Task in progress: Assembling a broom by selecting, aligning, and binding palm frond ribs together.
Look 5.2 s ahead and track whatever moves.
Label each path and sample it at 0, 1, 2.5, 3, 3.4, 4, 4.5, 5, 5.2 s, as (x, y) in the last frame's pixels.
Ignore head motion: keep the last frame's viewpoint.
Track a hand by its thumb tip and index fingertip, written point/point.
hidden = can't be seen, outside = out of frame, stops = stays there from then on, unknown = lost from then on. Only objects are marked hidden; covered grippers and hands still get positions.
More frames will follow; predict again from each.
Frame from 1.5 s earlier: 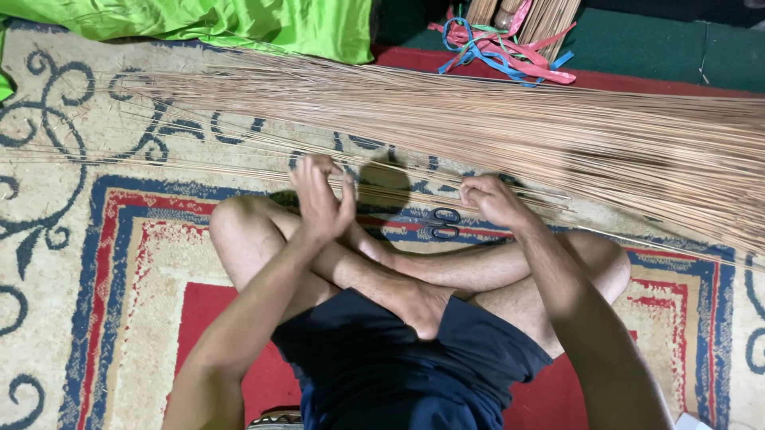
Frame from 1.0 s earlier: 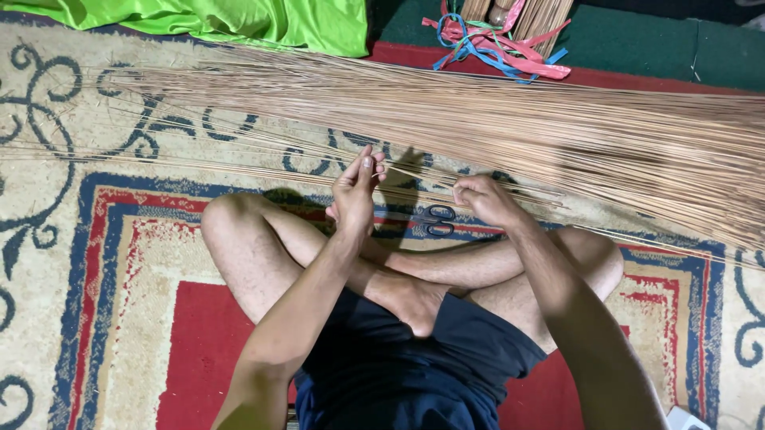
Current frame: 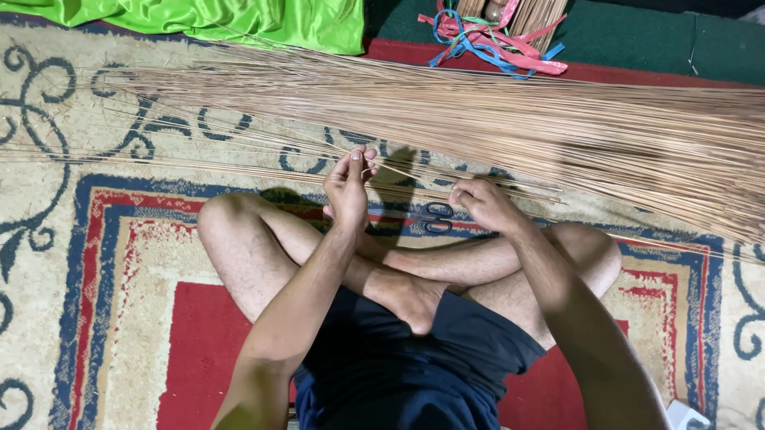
small bunch of palm ribs: (416, 178) (384, 172) (389, 162) (392, 165) (398, 166) (398, 160) (429, 168) (417, 176) (421, 184)
left hand: (357, 152)/(363, 147) (264, 140)/(271, 132) (248, 135)/(260, 124) (265, 141)/(276, 134) (270, 140)/(283, 134) (280, 132)/(294, 125) (384, 151)/(398, 141) (325, 146)/(336, 137) (377, 166)/(390, 159)
right hand: (457, 192)/(453, 203) (477, 195)/(473, 195) (486, 189)/(483, 178) (498, 191)/(493, 180) (497, 188)/(495, 182) (482, 187)/(482, 178) (448, 177)/(449, 177) (475, 195)/(474, 192) (437, 191)/(431, 193)

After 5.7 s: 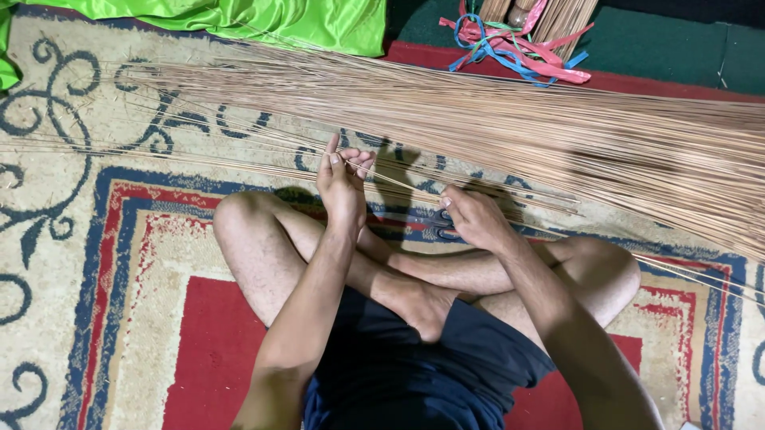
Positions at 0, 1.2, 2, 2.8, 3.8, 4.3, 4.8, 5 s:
black-handled scissors: (438, 225) (438, 227) (498, 214) (479, 187) stops
small bunch of palm ribs: (412, 188) (416, 192) (419, 204) (411, 202) (416, 204) stops
left hand: (332, 157)/(334, 136) (343, 151)/(347, 136) (375, 150)/(375, 144) (403, 151)/(401, 145) (427, 157)/(428, 151) stops
right hand: (448, 203)/(446, 206) (452, 232)/(453, 230) (506, 240)/(492, 230) (473, 210)/(487, 208) (483, 202)/(492, 209) (483, 200)/(492, 208) stops

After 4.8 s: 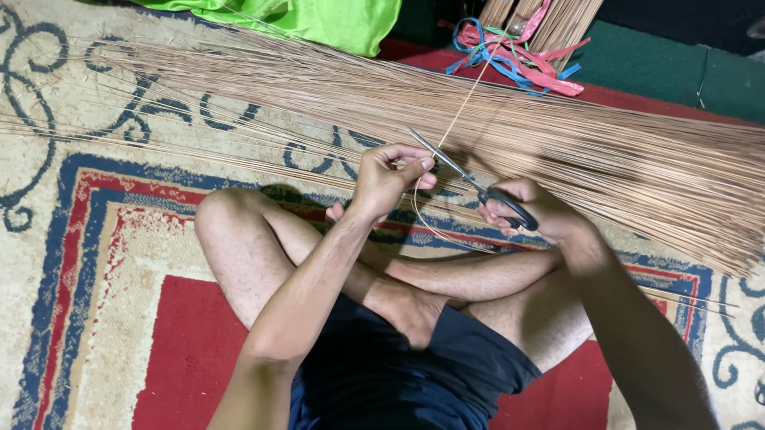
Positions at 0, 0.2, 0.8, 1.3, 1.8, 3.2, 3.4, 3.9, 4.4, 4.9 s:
black-handled scissors: (483, 192) (483, 193) (483, 192) (483, 192) (482, 192) (414, 221) (417, 225) stops
small bunch of palm ribs: (417, 211) (417, 212) (417, 212) (418, 211) (417, 212) (395, 214) (392, 213) (372, 177) (417, 167) (387, 153)
left hand: (430, 160)/(431, 153) (430, 160)/(431, 153) (431, 161)/(432, 154) (432, 160)/(433, 154) (432, 161)/(432, 153) (363, 165)/(360, 158) (346, 159)/(345, 154) (183, 91)/(179, 86) (372, 154)/(361, 146) (262, 122)/(266, 111)
right hand: (482, 205)/(491, 217) (484, 204)/(491, 218) (480, 205)/(491, 217) (479, 201)/(493, 215) (479, 203)/(492, 218) (433, 234)/(434, 219) (431, 237)/(430, 217) (489, 221)/(484, 225) (431, 179)/(427, 180) (491, 196)/(483, 193)

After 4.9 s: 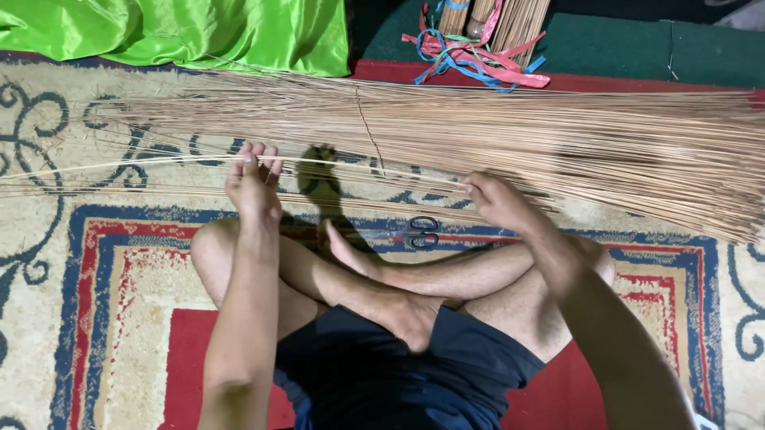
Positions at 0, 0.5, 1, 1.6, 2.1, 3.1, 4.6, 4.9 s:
small bunch of palm ribs: (365, 168) (390, 178) (392, 181) (394, 184) (404, 192) (404, 191) (414, 178) (414, 178)
left hand: (246, 156)/(248, 145) (288, 163)/(286, 168) (292, 163)/(289, 168) (289, 168)/(292, 168) (368, 202)/(362, 199) (361, 196)/(360, 196) (365, 186)/(364, 190) (372, 180)/(365, 185)
right hand: (469, 196)/(463, 194) (488, 191)/(486, 189) (489, 189)/(487, 187) (476, 197)/(474, 194) (446, 208)/(446, 209) (461, 214)/(457, 210) (520, 175)/(530, 165) (523, 177)/(546, 170)

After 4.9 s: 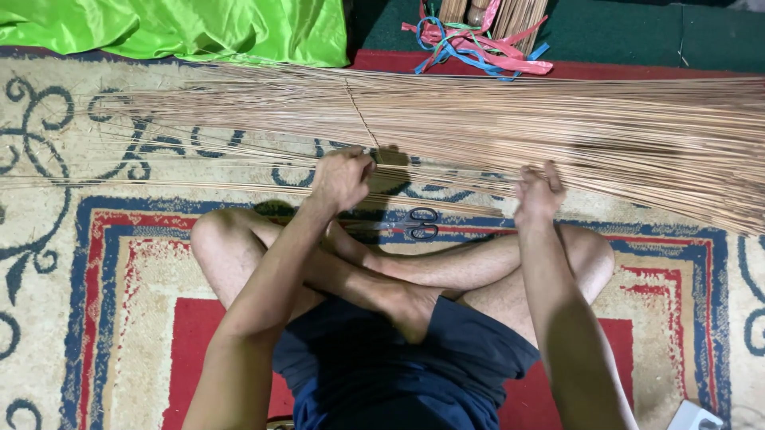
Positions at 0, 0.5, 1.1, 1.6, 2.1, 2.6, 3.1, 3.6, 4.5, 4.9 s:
small bunch of palm ribs: (412, 168) (429, 178) (434, 181) (434, 180) (420, 180) (417, 191) (413, 192) (416, 199) (384, 180) (375, 172)
left hand: (370, 171)/(364, 176) (414, 182)/(409, 183) (418, 185)/(416, 184) (393, 187)/(397, 181) (354, 192)/(357, 183) (382, 207)/(388, 197) (361, 200)/(357, 201) (371, 200)/(373, 197) (332, 165)/(336, 146) (308, 143)/(312, 130)
right hand: (524, 168)/(548, 161) (449, 187)/(441, 182) (450, 188)/(446, 189) (465, 200)/(460, 197) (491, 196)/(489, 200) (440, 200)/(434, 206) (469, 203)/(462, 207) (457, 206)/(452, 211) (410, 191)/(406, 200) (410, 192)/(405, 200)

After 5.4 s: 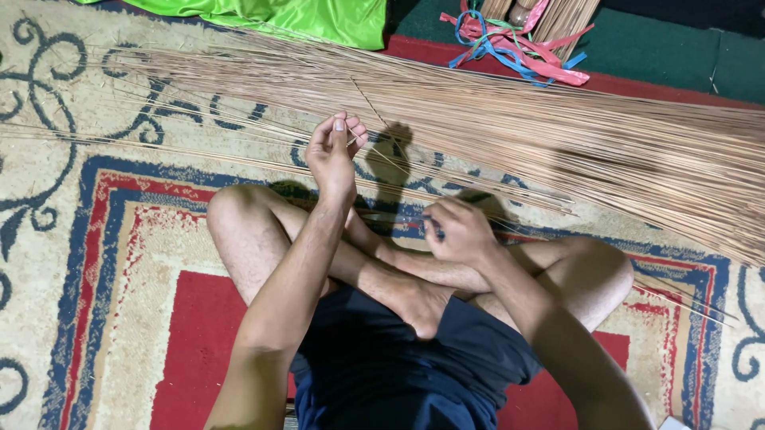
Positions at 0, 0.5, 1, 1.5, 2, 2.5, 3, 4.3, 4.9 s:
black-handled scissors: (426, 227) (413, 233) (475, 195) (470, 197) (467, 198) (467, 199) (467, 199) (405, 212) (415, 215)
small bunch of palm ribs: (400, 168) (401, 174) (404, 198) (399, 208) (400, 211) (401, 211) (401, 211) (410, 164) (386, 179)
left hand: (337, 122)/(342, 114) (345, 124)/(349, 115) (378, 142)/(376, 132) (399, 153)/(399, 143) (409, 159)/(412, 149) (410, 160)/(415, 151) (413, 160)/(416, 151) (333, 105)/(329, 99) (233, 106)/(233, 109)
right hand: (426, 224)/(424, 215) (428, 250)/(433, 237) (467, 217)/(474, 205) (461, 210)/(473, 215) (459, 214)/(473, 220) (460, 210)/(473, 221) (459, 212)/(475, 223) (421, 232)/(429, 213) (488, 217)/(484, 222)

